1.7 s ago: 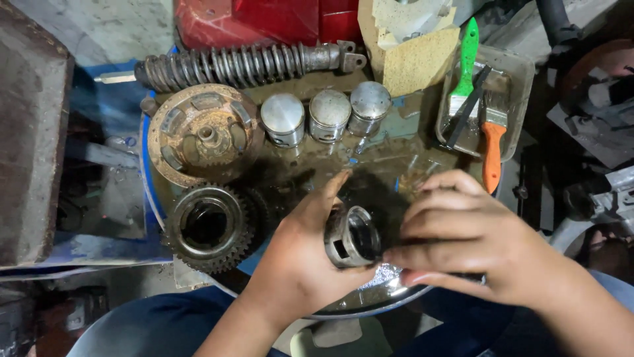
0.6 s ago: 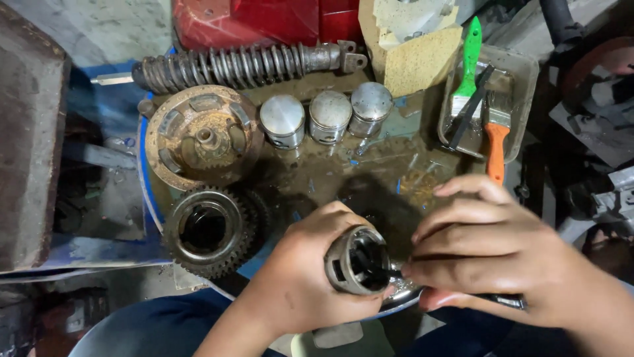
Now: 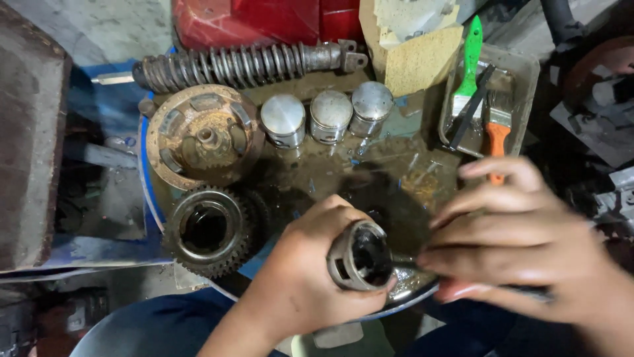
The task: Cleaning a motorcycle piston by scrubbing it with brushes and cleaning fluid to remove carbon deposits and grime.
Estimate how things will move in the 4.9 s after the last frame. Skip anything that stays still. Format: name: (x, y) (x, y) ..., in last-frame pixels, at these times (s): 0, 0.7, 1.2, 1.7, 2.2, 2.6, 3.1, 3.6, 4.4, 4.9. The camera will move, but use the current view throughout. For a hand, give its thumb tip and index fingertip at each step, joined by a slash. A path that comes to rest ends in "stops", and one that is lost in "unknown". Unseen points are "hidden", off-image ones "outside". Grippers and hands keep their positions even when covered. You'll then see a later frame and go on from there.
dirty metal piston: (361, 256) (359, 252) (357, 252) (360, 259) (363, 260) (356, 255) (356, 250) (366, 254) (357, 246) (340, 252)
black scrub brush: (456, 274) (455, 268) (433, 282) (453, 282) (441, 250) (431, 247) (431, 243) (420, 228) (414, 232) (400, 249)
left hand: (391, 279)/(376, 243) (385, 274)/(373, 233) (380, 275)/(371, 234) (385, 280)/(377, 236) (393, 271)/(377, 226) (382, 258)/(365, 217) (385, 255)/(363, 215) (391, 258)/(371, 226) (385, 255)/(361, 217) (363, 258)/(343, 221)
right hand: (436, 301)/(424, 271) (437, 296)/(426, 266) (409, 300)/(400, 275) (431, 300)/(429, 272) (428, 243)/(426, 255) (418, 241)/(424, 248) (414, 240)/(415, 240) (407, 229)/(410, 229) (411, 225)/(410, 243) (388, 248)/(386, 254)

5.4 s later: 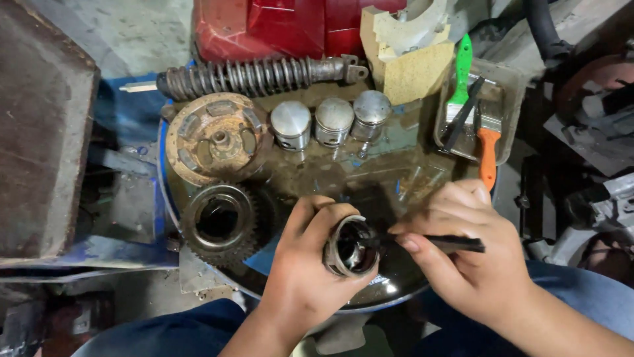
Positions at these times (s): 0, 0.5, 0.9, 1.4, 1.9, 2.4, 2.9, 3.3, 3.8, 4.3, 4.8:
dirty metal piston: (352, 247) (351, 245) (355, 240) (353, 242) (353, 236) (351, 237) (355, 240) (348, 231) (346, 230) (329, 219) (332, 220)
black scrub brush: (418, 240) (410, 233) (413, 228) (407, 245) (408, 224) (409, 238) (411, 238) (416, 228) (429, 215) (399, 212) (399, 212)
left hand: (373, 252)/(358, 218) (372, 251)/(354, 216) (377, 247)/(358, 214) (370, 255)/(357, 216) (373, 243)/(359, 210) (368, 246)/(355, 210) (371, 249)/(361, 212) (371, 242)/(353, 206) (376, 243)/(352, 209) (357, 222)/(317, 188) (359, 223)/(320, 192)
right hand: (408, 238)/(395, 234) (395, 232)/(390, 230) (405, 224)/(401, 232) (395, 245)/(382, 248) (404, 214)/(398, 242) (400, 231)/(388, 248) (400, 231)/(388, 243) (407, 235)/(408, 228) (450, 205)/(437, 210) (432, 196)/(407, 205) (429, 196)/(402, 206)

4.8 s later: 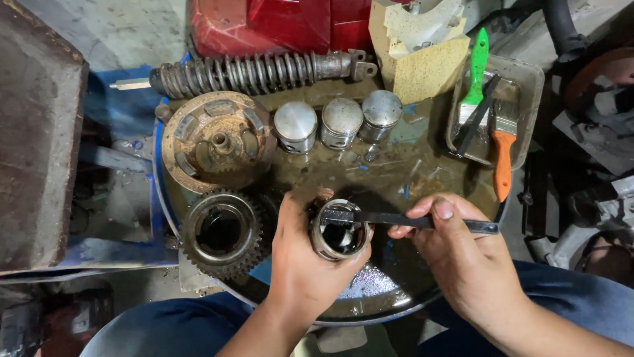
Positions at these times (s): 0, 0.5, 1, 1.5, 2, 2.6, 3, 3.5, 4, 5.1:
dirty metal piston: (340, 229) (337, 231) (336, 229) (337, 226) (334, 225) (339, 226) (335, 223) (343, 224) (347, 228) (357, 242)
black scrub brush: (410, 222) (407, 229) (401, 224) (398, 214) (394, 229) (399, 217) (395, 227) (411, 216) (397, 245) (403, 260)
left hand: (367, 233)/(327, 199) (357, 237)/(326, 200) (355, 232)/(320, 192) (351, 220)/(321, 187) (342, 217)/(313, 184) (349, 220)/(318, 184) (343, 222)/(315, 184) (356, 224)/(326, 188) (362, 230)/(330, 191) (369, 244)/(351, 206)
right hand: (443, 206)/(413, 215) (432, 214)/(397, 222) (431, 203)/(400, 217) (430, 201)/(407, 204) (418, 210)/(385, 221) (424, 200)/(393, 211) (419, 208)/(385, 221) (437, 210)/(399, 209) (415, 259)/(389, 226) (397, 262)/(373, 231)

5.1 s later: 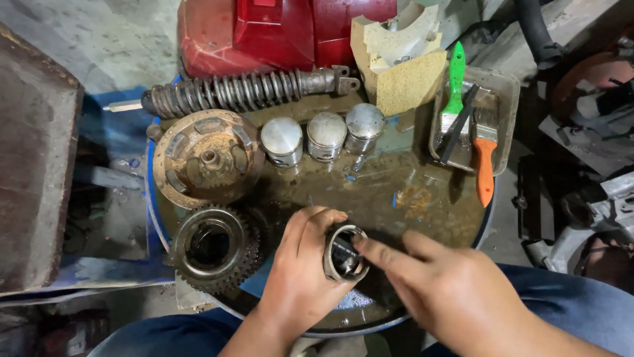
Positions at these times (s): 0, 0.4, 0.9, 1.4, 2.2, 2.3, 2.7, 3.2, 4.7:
black scrub brush: (391, 270) (398, 266) (390, 287) (390, 277) (391, 270) (389, 264) (393, 270) (392, 266) (390, 263)
left hand: (358, 254)/(339, 218) (363, 259)/(341, 217) (367, 262)/(344, 221) (368, 263)/(344, 220) (365, 255)/(337, 212) (366, 253)/(338, 209) (367, 263)/(346, 214) (371, 263)/(343, 205) (367, 262)/(308, 176)
right hand: (386, 272)/(361, 242) (399, 276)/(367, 244) (383, 282)/(352, 261) (390, 279)/(358, 251) (389, 276)/(361, 248) (390, 267)/(365, 238) (389, 271)/(360, 241) (396, 271)/(364, 240) (392, 276)/(371, 242)

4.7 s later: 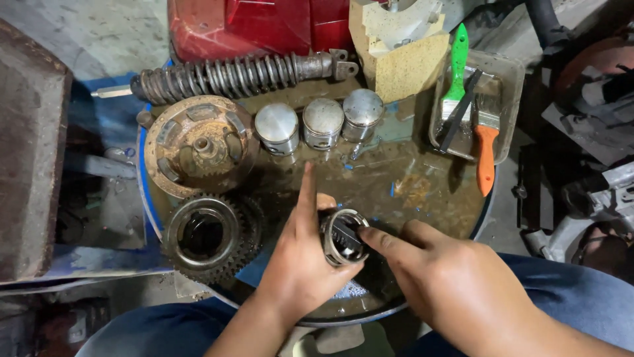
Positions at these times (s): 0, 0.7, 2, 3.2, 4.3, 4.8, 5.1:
dirty metal piston: (345, 237) (354, 248) (347, 241) (351, 248) (340, 247) (349, 255) (347, 256)
left hand: (363, 252)/(303, 165) (365, 270)/(322, 176) (364, 256)/(310, 170) (364, 270)/(313, 172) (363, 267)/(290, 173) (364, 276)/(309, 180) (359, 278)/(310, 183)
right hand: (389, 266)/(367, 232) (391, 262)/(365, 228) (382, 252)/(388, 231) (377, 251)/(384, 225) (371, 257)/(380, 236) (371, 256)/(380, 235) (368, 263)/(378, 242)

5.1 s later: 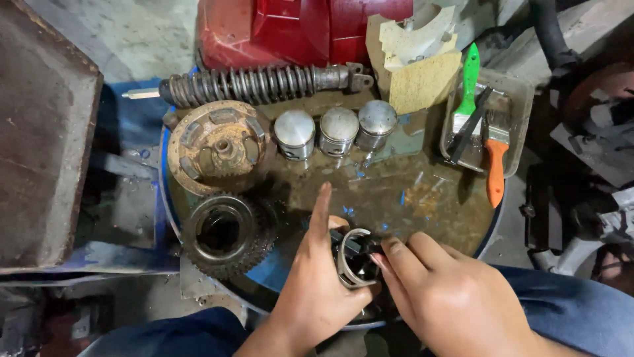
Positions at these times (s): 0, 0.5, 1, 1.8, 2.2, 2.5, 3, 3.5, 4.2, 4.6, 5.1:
dirty metal piston: (358, 258) (350, 248) (358, 253) (345, 240) (341, 240) (348, 233) (345, 230) (340, 228) (347, 229) (348, 226) (357, 244)
black scrub brush: (390, 256) (391, 252) (391, 251) (399, 238) (412, 235) (419, 230) (424, 224) (424, 215) (421, 218) (418, 222) (413, 238)
left hand: (368, 280)/(324, 185) (367, 269)/(308, 176) (372, 274)/(329, 178) (359, 252)/(321, 176) (359, 253)/(320, 173) (369, 244)/(326, 172) (349, 224)/(330, 197) (346, 225)/(339, 196) (360, 253)/(342, 204) (369, 254)/(355, 203) (372, 247)/(369, 225)
right hand: (379, 265)/(388, 245) (380, 259)/(395, 246) (381, 257)/(397, 249) (393, 242)/(396, 234) (415, 251)/(400, 209) (422, 249)/(418, 225) (424, 251)/(422, 222) (438, 232)/(432, 217) (427, 227)/(426, 222) (423, 230)/(414, 222) (399, 245)/(397, 244)

